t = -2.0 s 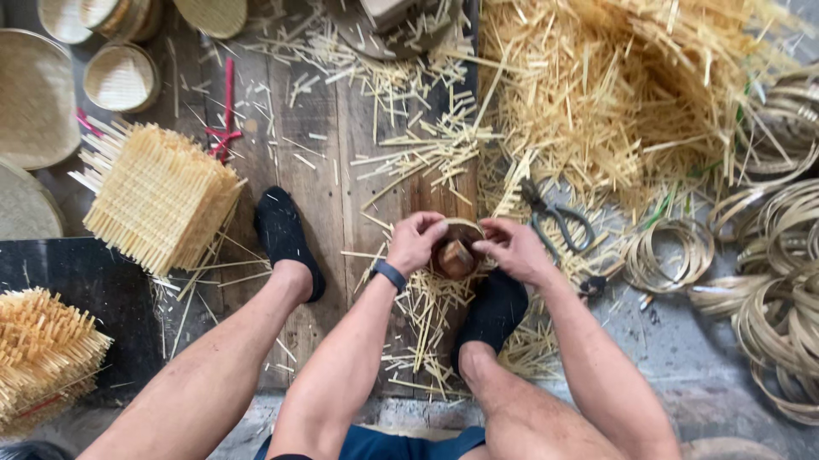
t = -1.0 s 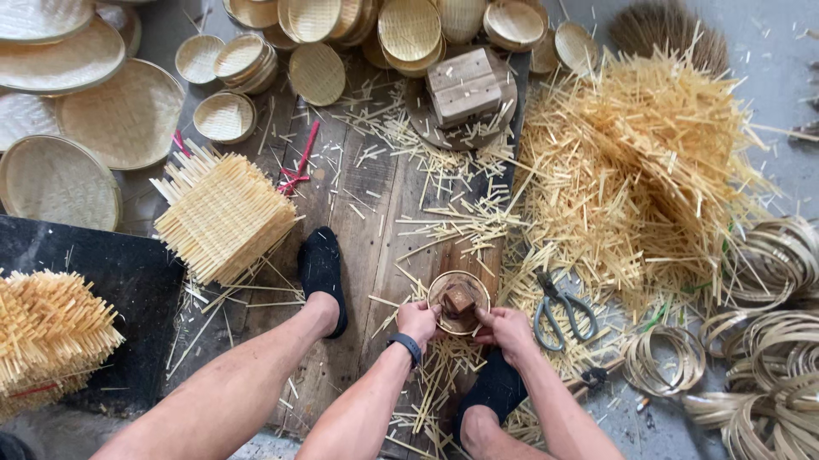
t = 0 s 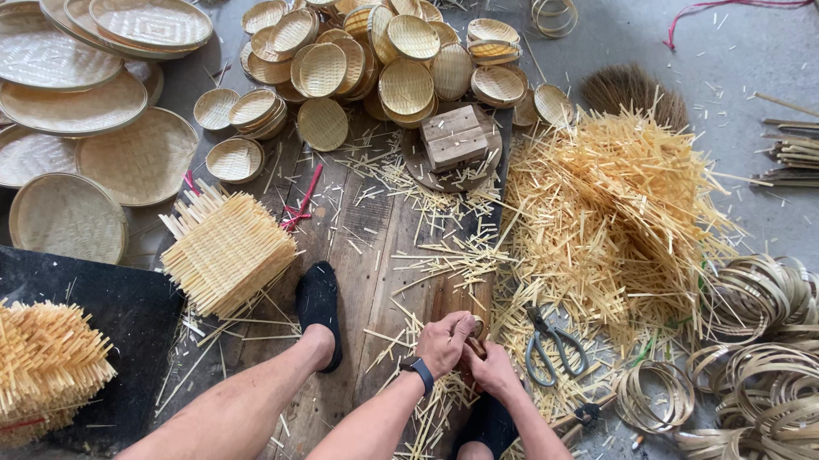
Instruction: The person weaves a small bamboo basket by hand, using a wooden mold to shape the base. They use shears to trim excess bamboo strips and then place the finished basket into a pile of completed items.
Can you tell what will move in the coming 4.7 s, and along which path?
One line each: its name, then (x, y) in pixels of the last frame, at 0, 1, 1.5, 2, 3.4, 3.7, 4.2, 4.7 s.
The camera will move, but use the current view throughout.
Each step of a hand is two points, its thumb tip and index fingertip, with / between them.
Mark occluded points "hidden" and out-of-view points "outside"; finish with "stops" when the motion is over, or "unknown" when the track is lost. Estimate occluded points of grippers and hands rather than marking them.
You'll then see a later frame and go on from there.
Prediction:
round wooden mold with block handle: (475, 345) (466, 343) (452, 337) (444, 325) (424, 306) (424, 306) hidden hidden
small woven bamboo basket: (468, 335) (414, 303) hidden hidden hidden hidden hidden hidden
woven bamboo mat for a small basket: (227, 252) (227, 252) (227, 252) (227, 252) (204, 206) (350, 214) (427, 313) (431, 312)
left hand: (469, 318)/(468, 315) (400, 270)/(404, 271) (437, 310)/(438, 326) (376, 274)/(370, 260) (200, 223)/(206, 222) (342, 257)/(343, 262) (400, 313)/(385, 295) (398, 313)/(376, 294)
right hand: (461, 346)/(470, 357) (475, 351)/(474, 362) (475, 342)/(456, 335) (469, 325)/(462, 320) (467, 331)/(456, 328) (481, 316)/(458, 317) (447, 322)/(453, 314) (514, 323)/(518, 322)

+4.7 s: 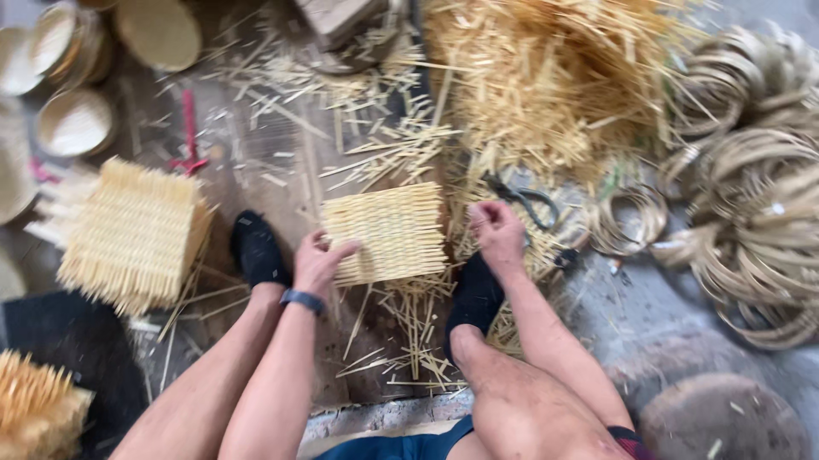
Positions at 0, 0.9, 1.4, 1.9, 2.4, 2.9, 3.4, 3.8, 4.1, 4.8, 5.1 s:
woven bamboo mat for a small basket: (385, 234) (399, 245) stops
thin bamboo rim hoop: hidden (657, 198) (541, 214) (492, 248) (488, 354) (467, 341) (407, 248) (417, 257) (409, 237) (403, 227) (405, 226)
left hand: (353, 245)/(325, 232) (313, 220)/(285, 209) (504, 229)/(512, 213) (440, 241)/(454, 233) (436, 232)/(465, 286) (372, 231)/(407, 291) (337, 209)/(356, 227) (374, 206)/(369, 222) (355, 198)/(362, 209) (370, 226)/(365, 222) (374, 226)/(368, 224)
right hand: (477, 212)/(481, 209) (627, 222)/(626, 214) (540, 263)/(538, 252) (558, 256)/(577, 222) (466, 326)/(466, 312) (426, 306)/(430, 300) (470, 212)/(443, 228) (447, 204)/(452, 243) (439, 208)/(437, 208) (434, 219)/(438, 210) (433, 214)/(437, 210)

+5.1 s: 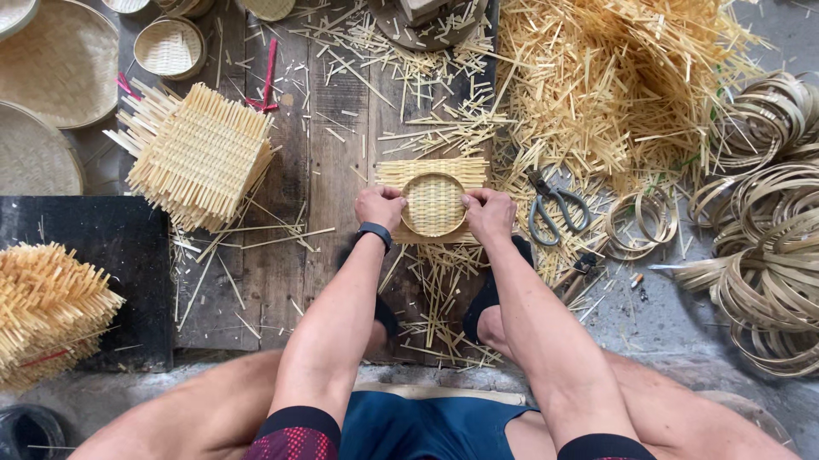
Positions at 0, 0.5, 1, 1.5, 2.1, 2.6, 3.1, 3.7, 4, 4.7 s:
round wooden mold with block handle: hidden hidden hidden hidden hidden hidden hidden (437, 244) (446, 223) (431, 206)
woven bamboo mat for a small basket: (433, 201) (433, 201) (433, 201) (447, 210) (446, 215) (448, 220) (440, 219) (442, 244) (446, 219) (432, 207)
thin bamboo rim hoop: (434, 204) (438, 207) (436, 211) (451, 217) (448, 218) (448, 222) (440, 220) (438, 245) (443, 223) (430, 208)
metal shears with loop handles: (554, 207) (554, 207) (554, 207) (554, 207) (554, 207) (554, 207) (554, 207) (522, 235) (515, 243) (547, 237)
left hand: (403, 199)/(398, 196) (407, 204)/(401, 198) (406, 199)/(400, 199) (446, 185)/(446, 182) (447, 181)/(443, 184) (429, 186)/(423, 190) (429, 195)/(426, 188) (432, 269)/(434, 236) (437, 241)/(443, 208) (432, 225)/(435, 191)
right hand: (466, 197)/(469, 194) (468, 200)/(474, 197) (467, 203)/(472, 199) (436, 241)/(437, 253) (463, 189)/(472, 200) (496, 189)/(498, 207) (701, 209)/(706, 211) (526, 258)/(541, 239) (512, 266)/(528, 256) (526, 244)/(529, 253)

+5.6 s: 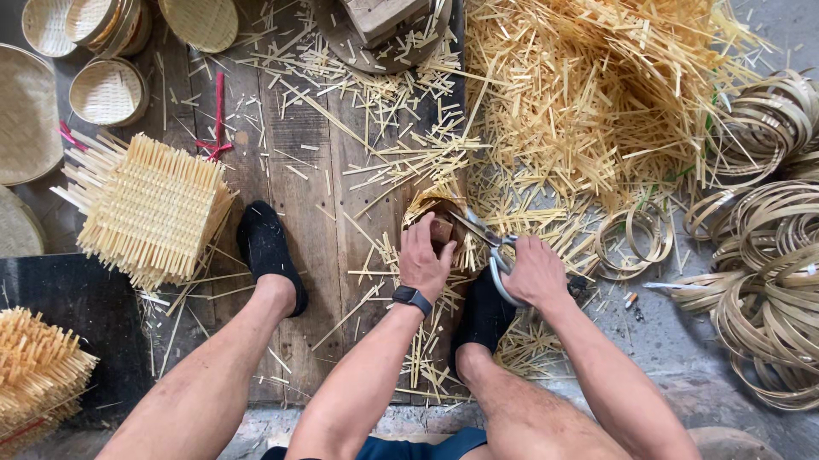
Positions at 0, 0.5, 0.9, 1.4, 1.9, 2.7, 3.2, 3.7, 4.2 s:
woven bamboo mat for a small basket: (440, 224) (445, 226) (444, 233) (438, 231) (438, 232) (434, 233) (431, 235) (430, 237) (436, 242)
metal shears with loop handles: (495, 247) (502, 235) (504, 234) (497, 232) (503, 232) (497, 236) (499, 235) (496, 233) (508, 231)
left hand: (450, 244)/(432, 214) (448, 246)/(437, 218) (445, 248)/(445, 218) (448, 249)/(447, 220) (438, 249)/(438, 222) (439, 250)/(431, 221) (440, 255)/(434, 220) (438, 253)/(430, 219) (438, 258)/(447, 229)
right hand: (504, 266)/(524, 249) (515, 242)/(533, 237) (519, 242)/(535, 232) (515, 244)/(530, 232) (520, 239)/(535, 233) (513, 243)/(524, 233) (512, 243)/(527, 237) (506, 246)/(527, 239) (516, 245)/(541, 244)

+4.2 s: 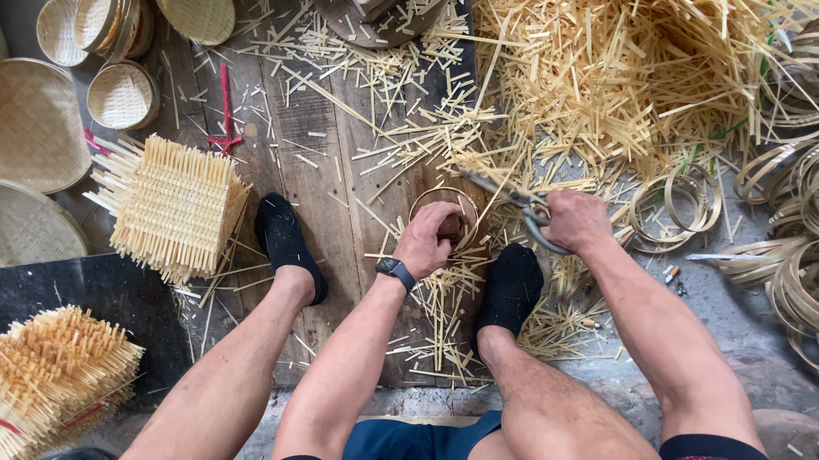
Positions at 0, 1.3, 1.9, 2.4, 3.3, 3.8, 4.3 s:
round wooden mold with block handle: (447, 220) (447, 225) (454, 233) (481, 227) (438, 218) (435, 213) hidden
woven bamboo mat for a small basket: (444, 220) (447, 229) (446, 220) outside hidden hidden hidden
thin bamboo rim hoop: (444, 220) (447, 228) (446, 220) outside hidden hidden hidden
metal shears with loop handles: (523, 203) (573, 193) stops
square woven bamboo mat: (174, 206) (174, 206) (174, 206) (174, 206) (170, 202) (121, 164) (437, 218)
left hand: (446, 237)/(453, 206) (426, 235)/(431, 234) (427, 213)/(434, 206) (272, 122)/(304, 120) (253, 200)/(211, 183) (165, 193)/(146, 177) (420, 255)/(404, 228)
right hand: (533, 218)/(561, 215) (474, 229)/(476, 231) (454, 234)/(463, 232) (497, 225)/(488, 229) (458, 223)/(453, 224) (482, 206)/(473, 208) (462, 225)/(469, 211)

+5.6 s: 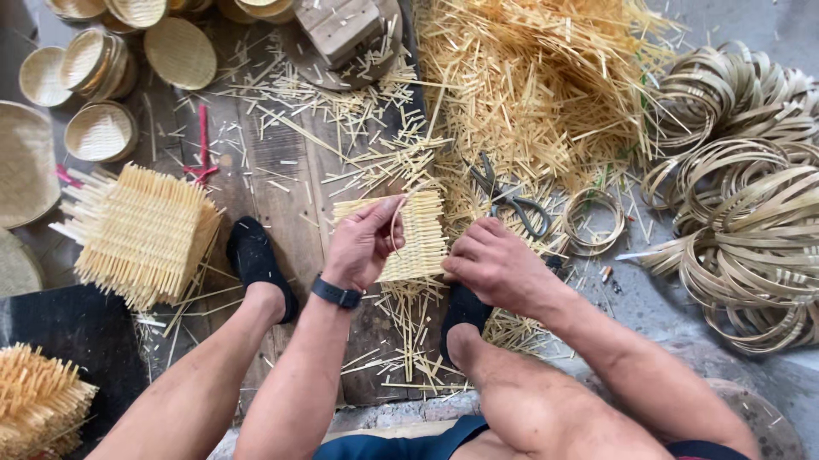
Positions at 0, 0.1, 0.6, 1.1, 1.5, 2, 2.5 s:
thin bamboo rim hoop: (409, 234) (423, 248) (451, 318) (432, 298) (409, 245) (403, 245) (400, 248)
left hand: (390, 202)/(404, 200) (396, 211)/(410, 212) (396, 195)/(424, 259) (364, 191)/(394, 238) (358, 192)/(365, 207) (363, 196)/(361, 219) (367, 203)/(366, 222)
right hand: (456, 272)/(446, 255) (446, 270)/(445, 240) (427, 273)/(425, 262) (400, 248)/(404, 240) (443, 188)/(423, 206) (423, 193)/(426, 229) (420, 200)/(427, 223)

